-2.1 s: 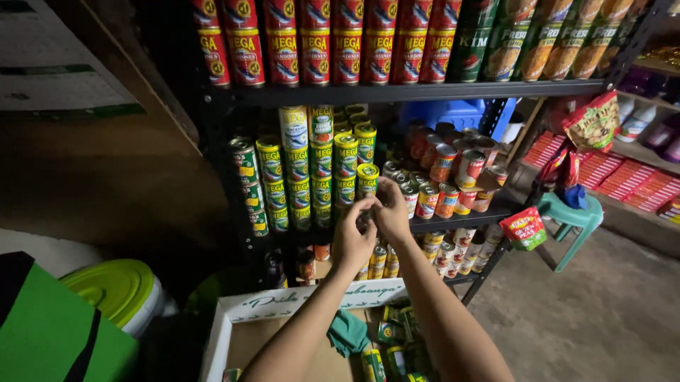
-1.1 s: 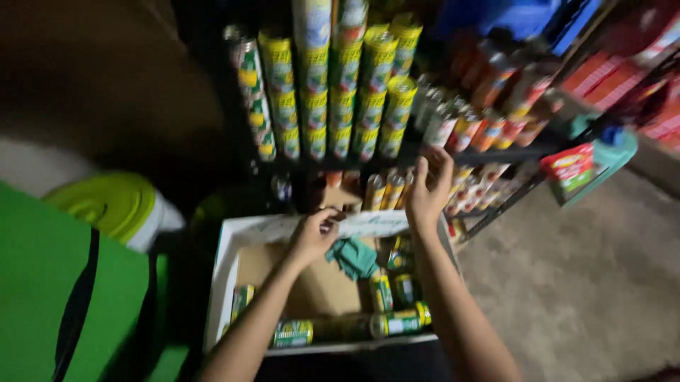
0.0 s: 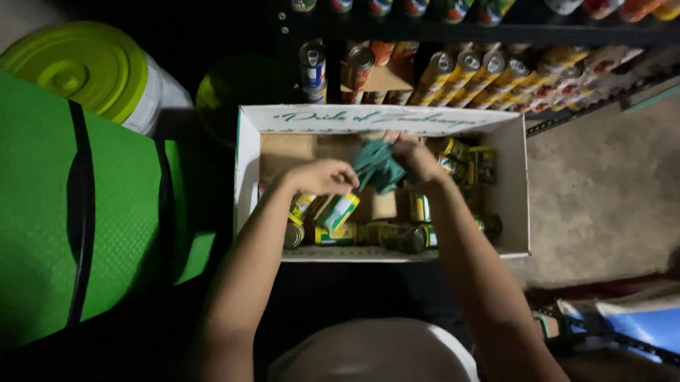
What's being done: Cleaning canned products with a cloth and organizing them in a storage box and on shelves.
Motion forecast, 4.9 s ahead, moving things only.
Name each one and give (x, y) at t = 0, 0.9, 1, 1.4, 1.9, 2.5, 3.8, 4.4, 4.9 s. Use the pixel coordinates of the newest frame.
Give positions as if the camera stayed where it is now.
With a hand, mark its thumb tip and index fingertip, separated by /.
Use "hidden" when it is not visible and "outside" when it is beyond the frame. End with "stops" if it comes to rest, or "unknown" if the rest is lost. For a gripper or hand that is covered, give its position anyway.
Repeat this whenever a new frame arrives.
teal cloth: (376, 166) (372, 156) (370, 155) (431, 145) (421, 150) (386, 149) (391, 143) (367, 163) (360, 166)
green and yellow sardine can: (339, 211) (364, 211) (364, 211) (360, 210) (378, 172) (363, 165) (359, 159) (369, 134) (365, 133)
left hand: (348, 194)/(354, 186) (374, 156)/(353, 132) (377, 159)/(355, 130) (348, 231)/(361, 187) (382, 176)/(361, 163) (366, 131)/(377, 143) (359, 128)/(367, 139) (361, 120)/(367, 132) (348, 124)/(358, 132)
right hand: (393, 175)/(387, 149) (402, 143)/(391, 141) (412, 126)/(373, 139) (434, 135)/(419, 140) (438, 129)/(445, 130) (385, 138)/(393, 135) (389, 132)/(402, 128) (362, 156)/(375, 142) (365, 161)/(379, 143)

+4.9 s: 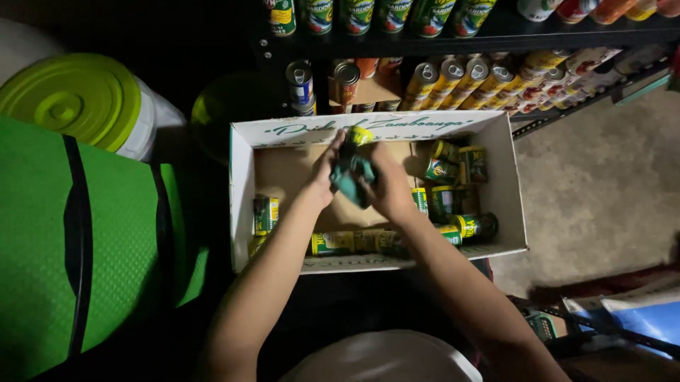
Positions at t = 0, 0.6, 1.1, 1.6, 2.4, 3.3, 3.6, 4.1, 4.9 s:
teal cloth: (353, 175) (387, 146) (396, 148) (382, 153) (380, 157) (403, 145) (386, 159) (382, 161) (407, 152)
green and yellow sardine can: (357, 142) (356, 163) (361, 162) (353, 165) (353, 162) (359, 147) (345, 146) (341, 148) (350, 151)
left hand: (340, 134)/(350, 142) (349, 140)/(359, 147) (350, 138)/(361, 145) (352, 132)/(363, 143) (353, 134)/(365, 145) (347, 124)/(359, 136) (345, 129)/(341, 140) (348, 135)/(347, 144) (367, 159)/(333, 133)
right hand: (358, 170)/(370, 152) (385, 140)/(400, 125) (390, 139)/(395, 139) (377, 142)/(390, 140) (379, 148)/(395, 137) (387, 134)/(403, 138) (373, 155)/(381, 149) (363, 167)/(374, 162) (392, 155)/(406, 143)

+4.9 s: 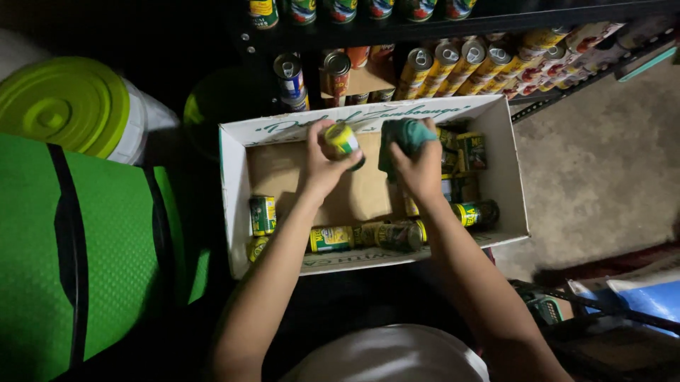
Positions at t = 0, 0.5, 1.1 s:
teal cloth: (404, 141) (377, 157) (377, 149)
left hand: (362, 150)/(326, 124) (347, 155)/(355, 130) (344, 158)/(352, 134)
right hand: (387, 145)/(402, 131) (365, 170)/(370, 153) (366, 164)/(368, 144)

